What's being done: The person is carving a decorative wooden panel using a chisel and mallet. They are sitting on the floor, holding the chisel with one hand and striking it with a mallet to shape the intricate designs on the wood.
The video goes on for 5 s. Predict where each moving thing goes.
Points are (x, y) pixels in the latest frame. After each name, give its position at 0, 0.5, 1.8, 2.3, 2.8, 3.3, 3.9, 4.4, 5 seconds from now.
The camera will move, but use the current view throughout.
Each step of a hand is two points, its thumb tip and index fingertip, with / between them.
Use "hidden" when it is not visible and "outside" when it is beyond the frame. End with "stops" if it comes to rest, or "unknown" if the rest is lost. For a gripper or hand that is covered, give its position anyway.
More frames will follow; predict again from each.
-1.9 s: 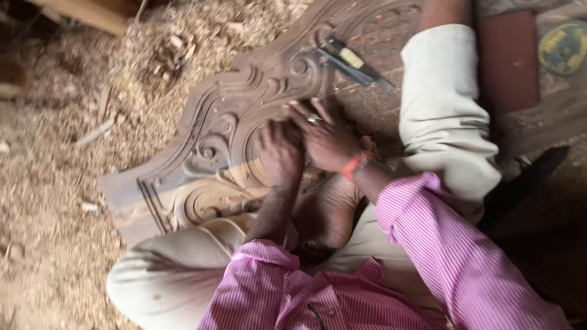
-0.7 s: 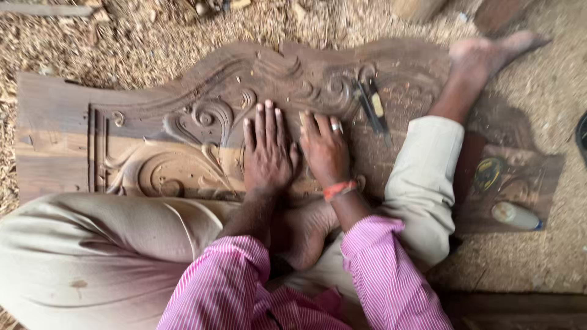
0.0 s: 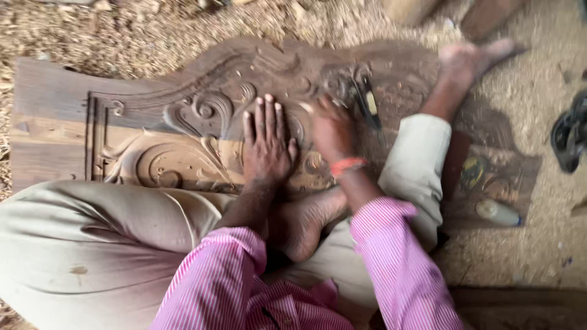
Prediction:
pale wedge-shaped sanding piece: (308, 108) (322, 123) (331, 124) (336, 111) (347, 146) (360, 160) (334, 128) (325, 141) (326, 138)
left hand: (293, 139)/(275, 103) (296, 137)/(279, 98) (298, 137)/(280, 98) (317, 183)/(294, 142) (308, 205)/(300, 182) (311, 205)/(305, 182) (314, 206)/(296, 169) (317, 204)/(294, 163) (302, 214)/(291, 207)
right hand: (312, 113)/(311, 106) (323, 120)/(320, 108) (337, 121)/(330, 108) (336, 118)/(337, 108) (343, 150)/(347, 137) (358, 169)/(361, 154) (332, 132)/(335, 127) (323, 142)/(328, 140) (322, 142)/(324, 140)

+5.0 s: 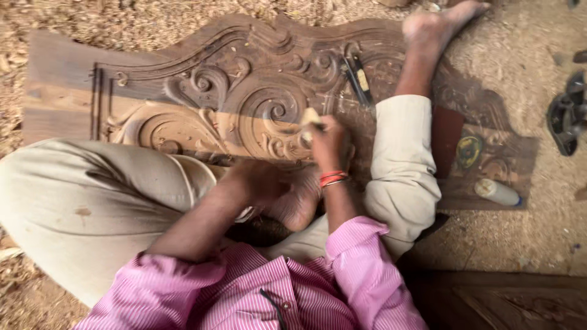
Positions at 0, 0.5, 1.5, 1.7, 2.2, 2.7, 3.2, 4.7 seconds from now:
pale wedge-shaped sanding piece: (311, 119) (271, 128) (288, 131) (280, 123) (263, 123) (259, 124) (271, 126) (269, 125)
left hand: (287, 189)/(277, 185) (232, 151)/(219, 120) (241, 158)/(219, 123) (244, 157)/(222, 124) (248, 161)/(232, 132) (249, 162)/(231, 132) (249, 163)/(239, 135) (252, 166)/(237, 136)
right hand: (307, 122)/(309, 121) (273, 131)/(273, 120) (296, 131)/(290, 125) (285, 124)/(280, 119) (270, 124)/(271, 119) (264, 126)/(262, 117) (273, 128)/(272, 117) (271, 129)/(269, 121)

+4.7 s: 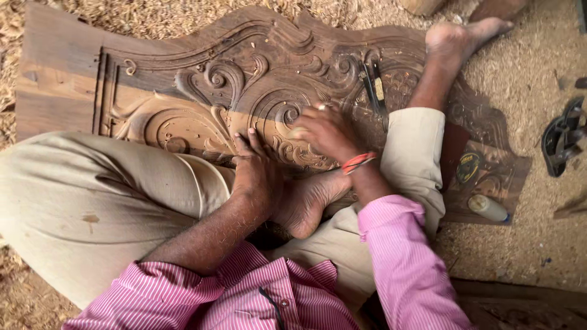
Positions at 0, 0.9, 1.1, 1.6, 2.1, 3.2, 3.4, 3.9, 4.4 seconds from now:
pale wedge-shaped sanding piece: (297, 133) (322, 126) (332, 119) (382, 138) (493, 219) (459, 209) (428, 179) (354, 96) (363, 82)
left hand: (280, 174)/(266, 142) (277, 171)/(267, 139) (277, 174)/(269, 139) (282, 180)/(275, 145) (287, 154)/(275, 140) (112, 143)/(117, 139) (78, 134)/(84, 126) (109, 12)/outside (307, 132)/(297, 124)
right hand: (298, 136)/(298, 129) (325, 126)/(314, 118) (334, 119)/(335, 115) (381, 145)/(380, 133) (486, 216)/(488, 208) (432, 210)/(437, 198) (422, 183)/(420, 167) (364, 77)/(365, 69) (369, 86)/(365, 75)

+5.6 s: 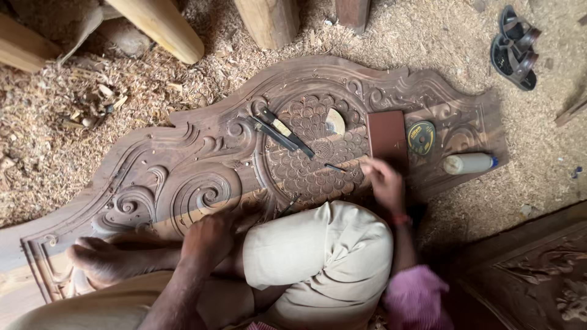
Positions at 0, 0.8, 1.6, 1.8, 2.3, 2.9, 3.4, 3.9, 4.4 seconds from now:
dark wooden bar mallet: (417, 215) (411, 204) (252, 119) (219, 134) (227, 124) (207, 124) (146, 121) (161, 113) (184, 100)
thin metal chisels: (290, 204) (252, 172) (169, 141) (159, 124) (156, 137) (162, 136) (179, 128) (191, 127) (202, 131)
left hand: (233, 224)/(232, 218) (255, 178)/(248, 177) (160, 144)/(154, 136) (162, 142)/(153, 128) (156, 149)/(147, 141) (157, 146)/(147, 142) (169, 142)/(162, 141) (176, 135)/(168, 135) (182, 135)/(178, 133)
right hand: (367, 168)/(367, 159) (400, 229)/(393, 230) (271, 178)/(275, 153) (233, 183)/(234, 166) (238, 168)/(239, 155) (219, 165)/(215, 136) (163, 140)/(112, 109) (165, 129)/(132, 97) (178, 129)/(148, 93)

